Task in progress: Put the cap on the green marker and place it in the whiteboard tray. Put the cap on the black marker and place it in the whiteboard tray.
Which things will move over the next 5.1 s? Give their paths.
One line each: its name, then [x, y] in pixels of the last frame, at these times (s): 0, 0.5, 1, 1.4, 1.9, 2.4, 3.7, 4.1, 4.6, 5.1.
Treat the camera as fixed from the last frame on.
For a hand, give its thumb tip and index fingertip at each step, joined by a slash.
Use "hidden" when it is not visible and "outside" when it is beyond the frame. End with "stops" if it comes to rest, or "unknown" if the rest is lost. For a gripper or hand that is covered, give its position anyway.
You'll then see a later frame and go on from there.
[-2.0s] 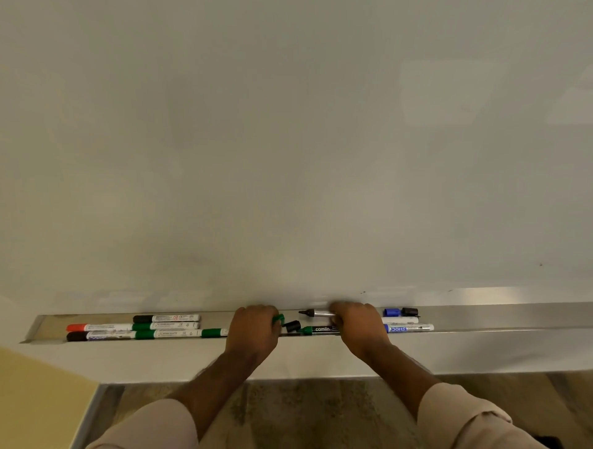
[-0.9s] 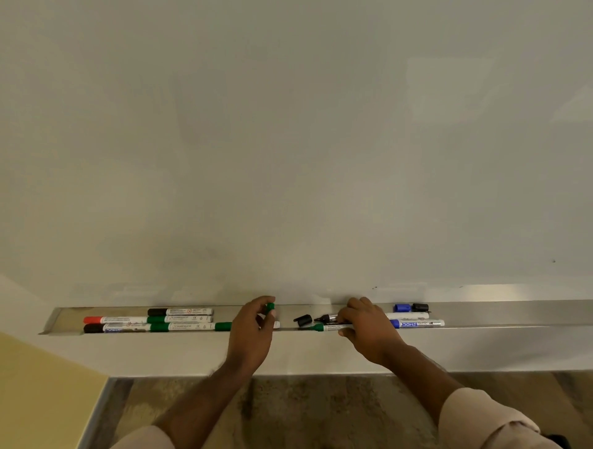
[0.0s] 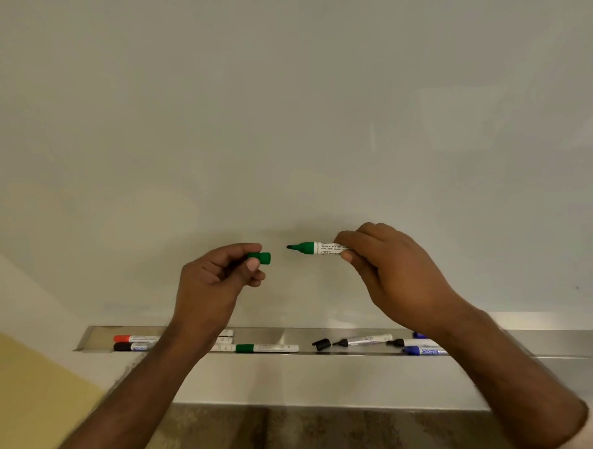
green marker: [327, 248] [284, 252] [259, 258] [254, 263] [259, 316] [259, 340] [269, 341] stops
green marker cap: [259, 258] [242, 253] [225, 259] [229, 262] [241, 316] [243, 340] stops
black marker with silver barrel: [364, 341] [364, 341] [364, 341] [364, 341] [364, 341] [364, 341] [357, 343] [358, 336] [367, 302] [355, 285]
black marker cap: [322, 344] [322, 344] [322, 344] [322, 344] [322, 344] [322, 344] [324, 346] [320, 352] [298, 308] [275, 258]
left hand: [253, 264]/[257, 246] [235, 260]/[238, 241] [216, 259]/[233, 262] [222, 260]/[235, 261] [237, 321]/[243, 311] [231, 346]/[241, 338] [331, 343]/[325, 339] [325, 353]/[321, 346] [305, 311]/[311, 289] [272, 263]/[269, 251]
right hand: [347, 250]/[335, 243] [303, 251]/[290, 248] [278, 252]/[271, 253] [270, 259]/[263, 262] [281, 315]/[269, 308] [272, 338]/[266, 332] [364, 342]/[359, 338] [368, 343]/[357, 329] [376, 306]/[366, 300] [362, 284]/[349, 264]

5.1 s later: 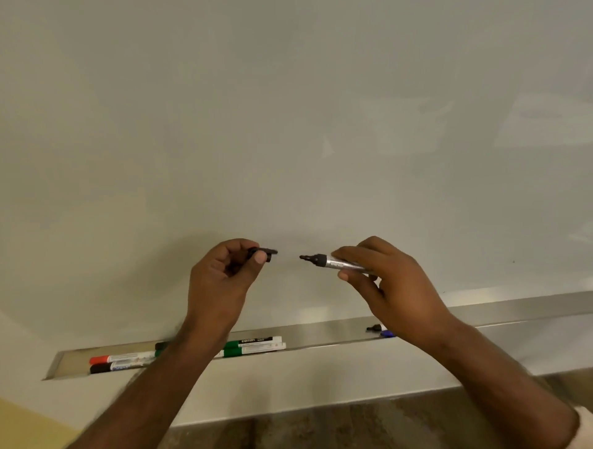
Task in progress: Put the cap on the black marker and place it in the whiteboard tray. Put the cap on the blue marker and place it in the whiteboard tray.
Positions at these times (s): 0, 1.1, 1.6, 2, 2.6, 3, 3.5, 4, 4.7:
black marker with silver barrel: [340, 265] [376, 253] [342, 277] [323, 324] [318, 339] [320, 340] stops
black marker cap: [262, 254] [342, 256] [317, 278] [303, 328] [297, 343] stops
blue marker: [388, 334] [388, 334] [388, 334] [388, 334] [388, 334] [388, 334] [388, 334] [426, 328] [432, 306]
blue marker cap: [397, 317] [397, 317] [397, 317] [397, 317] [397, 317] [396, 318] [396, 318] [374, 313] [337, 304]
left hand: [262, 257]/[258, 246] [333, 259]/[354, 251] [314, 281]/[323, 276] [299, 330]/[305, 324] [295, 337]/[296, 331] [344, 330]/[344, 325] [400, 317]/[397, 317] [392, 324]/[389, 323] [358, 292]/[360, 301]
right hand: [344, 267]/[332, 251] [372, 252]/[361, 259] [341, 280]/[336, 284] [332, 322]/[322, 321] [327, 334]/[316, 324] [403, 317]/[395, 316] [423, 325]/[417, 323] [438, 325]/[433, 323] [449, 307]/[437, 305]

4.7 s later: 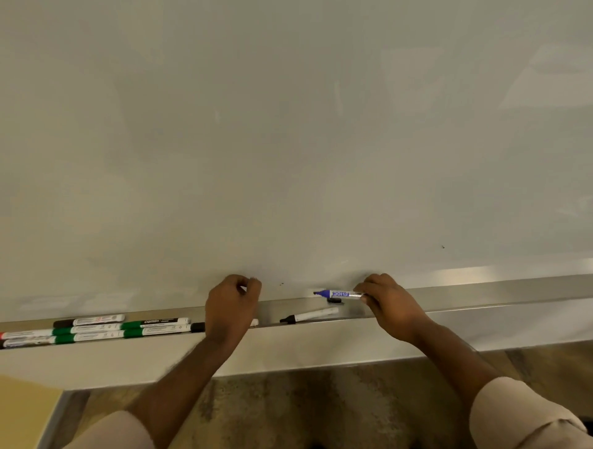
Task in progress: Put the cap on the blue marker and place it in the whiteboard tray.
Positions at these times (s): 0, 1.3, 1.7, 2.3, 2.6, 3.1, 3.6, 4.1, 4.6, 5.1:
blue marker: [344, 294] [164, 239] [144, 241] [131, 250] [134, 249] [142, 246] [168, 254] [204, 303] [212, 316] [223, 317]
blue marker cap: [242, 288] [111, 237] [85, 227] [96, 241] [113, 244] [130, 246] [156, 256] [192, 304] [200, 318] [199, 319]
left hand: [254, 279]/[256, 289] [87, 227]/[109, 212] [54, 216]/[81, 224] [58, 223]/[79, 231] [86, 235]/[99, 232] [113, 247]/[127, 238] [144, 257]/[156, 251] [184, 307]/[191, 300] [188, 318]/[198, 315] [239, 314]/[243, 312]
right hand: [364, 295]/[353, 292] [201, 242]/[188, 232] [186, 243]/[171, 230] [179, 248]/[163, 236] [179, 244]/[163, 237] [183, 232]/[172, 236] [193, 247]/[192, 255] [229, 299]/[223, 300] [233, 313]/[225, 307] [314, 305]/[306, 300]

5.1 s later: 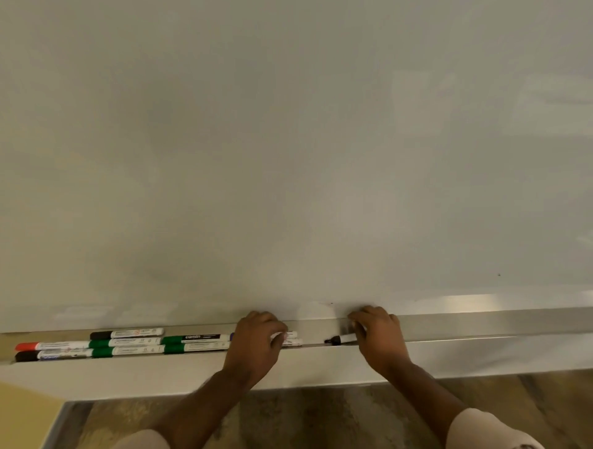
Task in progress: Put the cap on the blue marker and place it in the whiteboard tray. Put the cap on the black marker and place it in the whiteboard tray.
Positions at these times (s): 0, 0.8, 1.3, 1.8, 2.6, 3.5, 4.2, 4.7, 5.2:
black marker with white barrel: [349, 339] [400, 340] [430, 336] [383, 288] [282, 276] [296, 293] [336, 340] [327, 343] [329, 343]
black marker cap: [378, 322] [383, 321] [373, 329] [296, 287] [214, 268] [258, 284] [315, 340] stops
left hand: [288, 333]/[290, 331] [373, 322]/[379, 312] [372, 330]/[368, 326] [288, 289]/[288, 299] [206, 272]/[226, 260] [251, 281]/[262, 281] [239, 357]/[239, 340] [192, 365]/[189, 345] [148, 362]/[161, 337]
right hand: [362, 326]/[352, 321] [420, 352]/[403, 337] [448, 352]/[432, 336] [391, 294]/[375, 276] [292, 266]/[277, 260] [301, 279]/[307, 305] [340, 331]/[332, 327] [328, 335]/[325, 330] [339, 337]/[332, 329]

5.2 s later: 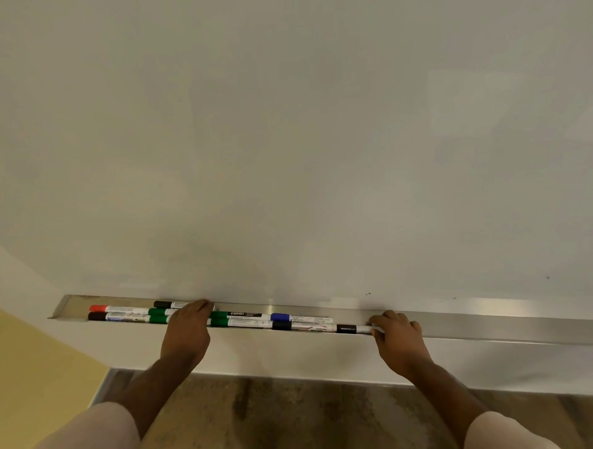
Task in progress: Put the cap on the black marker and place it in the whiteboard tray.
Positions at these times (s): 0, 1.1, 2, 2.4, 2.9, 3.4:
green marker: [241, 315] [258, 315] [299, 318] stops
green marker cap: [220, 314] [235, 314] [277, 317] stops
blue marker: [303, 318] [318, 319] [359, 321] stops
blue marker cap: [280, 317] [298, 317] [340, 320] stops
white marker with black cap: [183, 305] [200, 306] [202, 306] [220, 310] [238, 315] [243, 316]
left hand: [197, 331]/[208, 311] [242, 325]/[239, 318] [226, 318]/[220, 312] [238, 325]/[236, 315] [261, 333]/[256, 323] [242, 331]/[236, 314]
right hand: [374, 326]/[367, 319] [317, 340]/[322, 311] [361, 332]/[362, 313] [356, 331]/[359, 312] [350, 333]/[355, 314] [340, 336]/[353, 313]

